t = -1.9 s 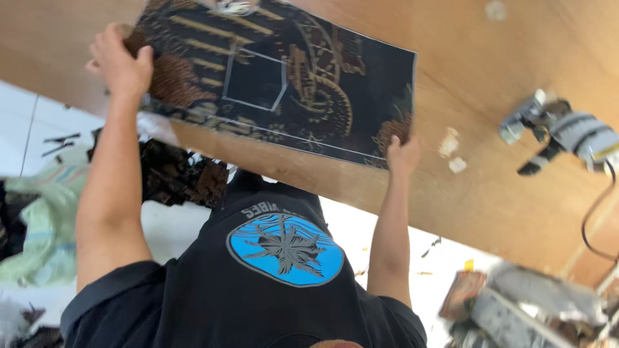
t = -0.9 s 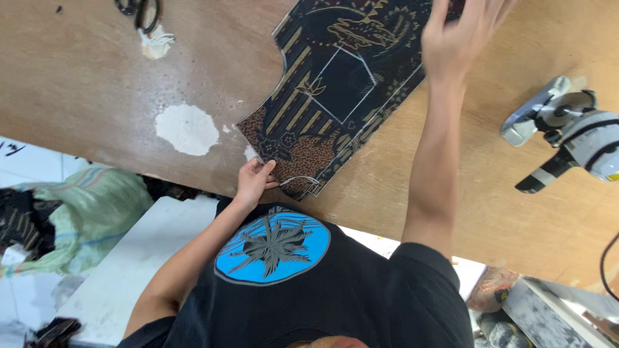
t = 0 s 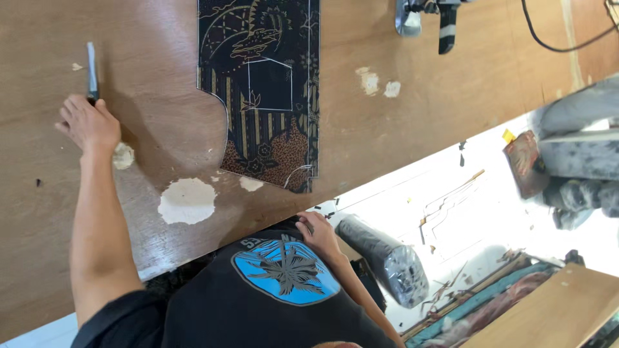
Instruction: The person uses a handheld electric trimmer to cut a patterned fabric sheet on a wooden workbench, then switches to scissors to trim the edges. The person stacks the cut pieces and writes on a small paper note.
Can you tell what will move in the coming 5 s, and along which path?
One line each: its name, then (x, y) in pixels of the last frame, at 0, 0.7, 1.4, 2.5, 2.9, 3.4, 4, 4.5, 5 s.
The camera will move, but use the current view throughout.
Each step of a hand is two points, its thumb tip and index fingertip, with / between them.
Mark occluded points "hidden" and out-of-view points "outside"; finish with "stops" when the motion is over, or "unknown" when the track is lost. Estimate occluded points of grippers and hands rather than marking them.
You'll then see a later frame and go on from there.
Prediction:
black and brown batik fabric panel: (266, 85) (266, 85) (278, 145) (268, 158) (266, 161) (267, 161) (266, 158) (271, 163) (266, 151)
black-handled tailor scissors: (93, 85) (267, 190) (355, 198) (314, 215) (315, 213) (315, 211) (314, 216) (315, 236) (306, 238)
left hand: (101, 101)/(83, 99) (263, 192)/(272, 190) (315, 192)/(316, 180) (304, 184)/(308, 178) (294, 172)/(298, 160) (292, 173)/(298, 161) (293, 172)/(298, 161) (277, 158)/(288, 143) (294, 162)/(305, 149)
right hand: (300, 225)/(300, 215) (272, 235)/(273, 231) (353, 215)/(362, 223) (313, 233)/(315, 239) (309, 228)/(313, 235) (307, 225)/(313, 233) (307, 232)/(313, 237) (313, 250)/(310, 256) (306, 253)/(300, 259)

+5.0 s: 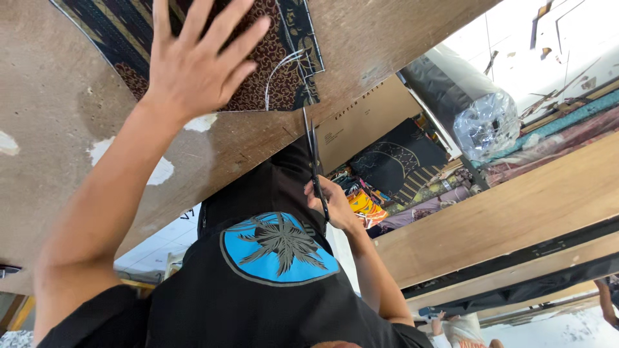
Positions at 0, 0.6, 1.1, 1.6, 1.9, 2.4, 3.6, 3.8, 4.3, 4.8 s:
black and brown batik fabric panel: (193, 43) (193, 28) (211, 35) (209, 39) (210, 37) (200, 19) outside outside outside outside
black-handled tailor scissors: (314, 162) (310, 170) (322, 155) (319, 151) (315, 150) (306, 143) (283, 125) (276, 124) (291, 106) (290, 106)
left hand: (245, 69)/(255, 32) (233, 106)/(236, 99) (278, 77)/(293, 33) (268, 92)/(290, 43) (272, 92)/(293, 42) (288, 96)/(308, 40) (295, 88)/(310, 39) (286, 87)/(307, 38) (278, 87)/(299, 41) (278, 86)/(299, 42)
right hand: (309, 205)/(309, 194) (303, 209)/(305, 197) (314, 193)/(320, 191) (307, 183)/(316, 183) (299, 181)/(312, 185) (289, 172)/(295, 176) (255, 143)/(253, 153) (251, 138)/(249, 153) (259, 122)/(247, 133) (255, 123)/(244, 134)

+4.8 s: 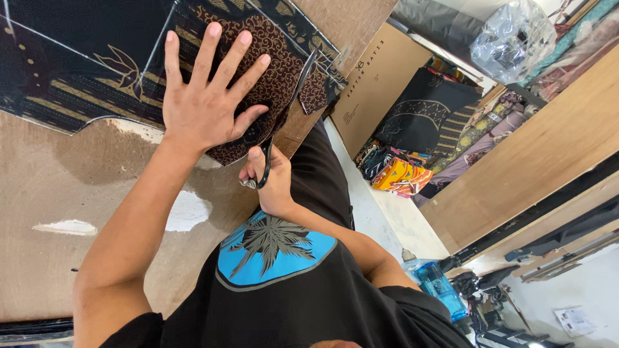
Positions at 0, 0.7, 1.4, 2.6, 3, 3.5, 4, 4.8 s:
black and brown batik fabric panel: (145, 66) (142, 65) (112, 36) (112, 36) (96, 32) (87, 13) (135, 3) outside
black-handled tailor scissors: (282, 118) (279, 130) (379, 175) (94, 216) (107, 212) stops
small batik fabric offcut: (316, 90) (316, 90) (343, 107) hidden hidden hidden hidden hidden
left hand: (260, 109)/(261, 64) (258, 104)/(261, 61) (335, 119)/(342, 111) (249, 262)/(241, 251) (279, 189)/(268, 177) (281, 141)/(281, 127) (114, 31)/(71, 5) outside
right hand: (255, 149)/(251, 160) (252, 161)/(247, 170) (351, 206)/(352, 209) (143, 223)/(134, 212) (197, 160)/(188, 152) outside outside outside

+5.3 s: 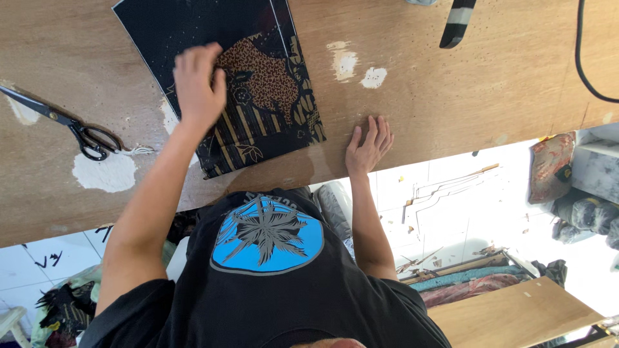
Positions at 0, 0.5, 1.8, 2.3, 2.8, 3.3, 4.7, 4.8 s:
black and brown batik fabric panel: (232, 82) (235, 85) (263, 109) (264, 111) (280, 136) (272, 108) (63, 80) outside
left hand: (222, 77)/(223, 56) (236, 165)/(248, 148) (207, 121)/(204, 108) (213, 151)/(204, 142) (203, 166)/(207, 152) (187, 175)/(189, 160) (125, 289)/(130, 281) (98, 286)/(103, 278)
right hand: (358, 129)/(371, 119) (297, 158)/(294, 136) (329, 93)/(335, 76) (318, 135)/(329, 130) (348, 139)/(345, 132) (321, 110)/(333, 90) outside outside

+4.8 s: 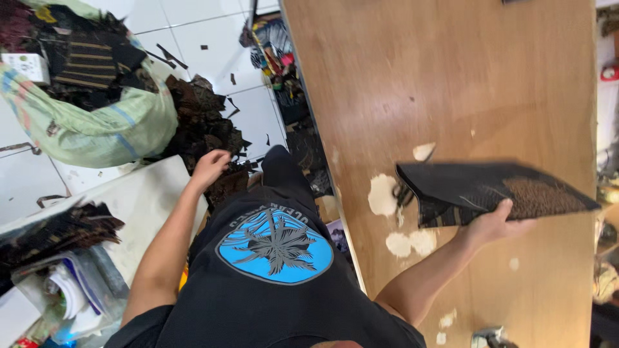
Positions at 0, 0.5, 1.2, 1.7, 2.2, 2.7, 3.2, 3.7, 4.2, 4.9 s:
black and brown batik fabric panel: (484, 193) (422, 21) outside outside outside outside (450, 5) outside stops
left hand: (228, 154)/(231, 154) (168, 89)/(167, 92) outside outside outside outside outside outside outside outside
right hand: (504, 201)/(530, 202) outside outside outside outside outside outside outside outside outside

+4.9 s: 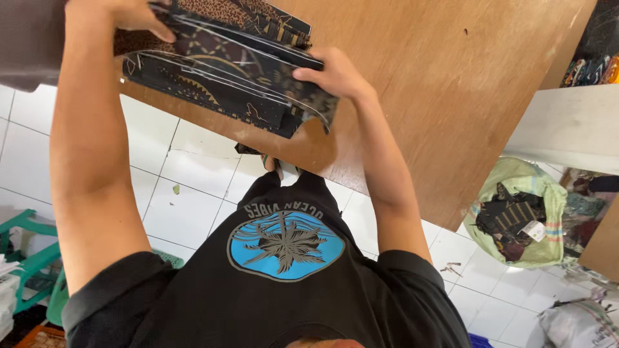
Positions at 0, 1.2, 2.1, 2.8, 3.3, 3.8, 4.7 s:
narrow chalk-marked batik fabric strips: (227, 60) (295, 60) (387, 87) stops
left hand: (168, 39)/(158, 14) (235, 63)/(220, 39) (368, 241)/(369, 228) (487, 259)/(491, 259) (517, 152)/(517, 133) (518, 144)/(517, 128) outside
right hand: (297, 75)/(301, 67) (410, 159)/(432, 154) (416, 309)/(411, 309) (455, 273)/(451, 268) (511, 266)/(505, 262) (559, 200)/(553, 199) outside

